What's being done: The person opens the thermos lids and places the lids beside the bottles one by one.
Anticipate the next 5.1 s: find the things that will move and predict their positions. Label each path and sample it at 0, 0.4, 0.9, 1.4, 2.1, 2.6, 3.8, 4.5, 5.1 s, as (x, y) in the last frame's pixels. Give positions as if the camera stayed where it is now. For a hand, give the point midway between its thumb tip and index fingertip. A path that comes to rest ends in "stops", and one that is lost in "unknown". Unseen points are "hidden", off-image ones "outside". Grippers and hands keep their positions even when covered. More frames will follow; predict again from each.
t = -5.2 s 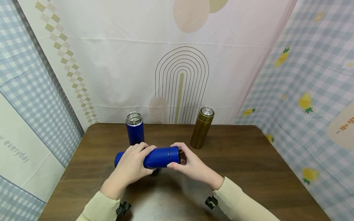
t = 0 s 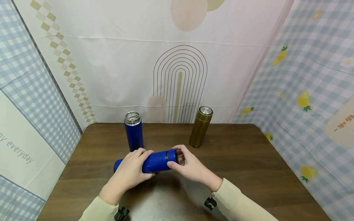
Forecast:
blue thermos bottle: (142, 164) (142, 164) (141, 164) (142, 163) (142, 163) (141, 163) (140, 160) (153, 144) (157, 135)
blue thermos lid: (172, 158) (173, 159) (171, 158) (173, 158) (172, 158) (172, 159) (178, 156) (181, 158) (179, 163)
left hand: (156, 163) (156, 163) (155, 162) (156, 162) (156, 162) (155, 162) (150, 158) (159, 141) (162, 132)
right hand: (172, 155) (174, 154) (171, 156) (174, 153) (171, 153) (170, 159) (175, 154) (178, 157) (179, 161)

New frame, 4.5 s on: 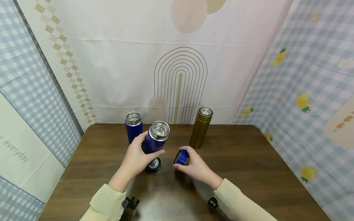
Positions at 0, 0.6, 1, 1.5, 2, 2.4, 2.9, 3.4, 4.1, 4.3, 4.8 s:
blue thermos bottle: (153, 144) (158, 135) (159, 135) (160, 135) (162, 131) stops
blue thermos lid: (181, 158) (180, 163) (178, 165) (177, 166) stops
left hand: (159, 141) (162, 132) (162, 131) (163, 132) (164, 129) (165, 128) (163, 131) (163, 140) (176, 142) (186, 136) (195, 127)
right hand: (178, 157) (179, 161) (178, 163) (177, 165) (173, 166) (174, 167) (174, 166) (187, 157) (211, 131) (214, 120) (207, 112)

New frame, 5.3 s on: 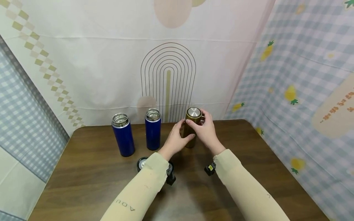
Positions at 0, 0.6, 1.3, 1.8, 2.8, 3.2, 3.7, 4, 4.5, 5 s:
gold thermos bottle: (191, 132) (184, 140) (165, 152) (144, 163) (143, 157) (146, 163) (146, 166) stops
gold thermos lid: (194, 115) (187, 125) (177, 134) (169, 148) (174, 151) (173, 153) (174, 155) stops
left hand: (190, 126) (186, 133) (171, 149) (155, 157) (156, 154) (158, 159) (158, 162) (158, 163) (158, 164) (159, 167)
right hand: (195, 114) (188, 126) (178, 136) (171, 150) (170, 150) (169, 152) (170, 154) stops

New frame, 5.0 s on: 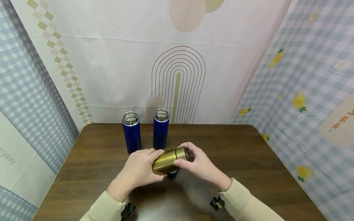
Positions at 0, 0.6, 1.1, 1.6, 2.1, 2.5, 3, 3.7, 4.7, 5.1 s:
gold thermos bottle: (153, 166) (150, 165) (148, 164) (147, 165) (147, 167) (146, 167) (145, 168) stops
gold thermos lid: (182, 156) (177, 153) (176, 155) (176, 156) (176, 159) (176, 160) (174, 160) stops
left hand: (166, 166) (164, 162) (162, 161) (161, 163) (161, 165) (160, 165) (159, 166) stops
right hand: (177, 156) (175, 151) (176, 152) (176, 155) (177, 158) (176, 151) (175, 154) (174, 159) (173, 160) (172, 162)

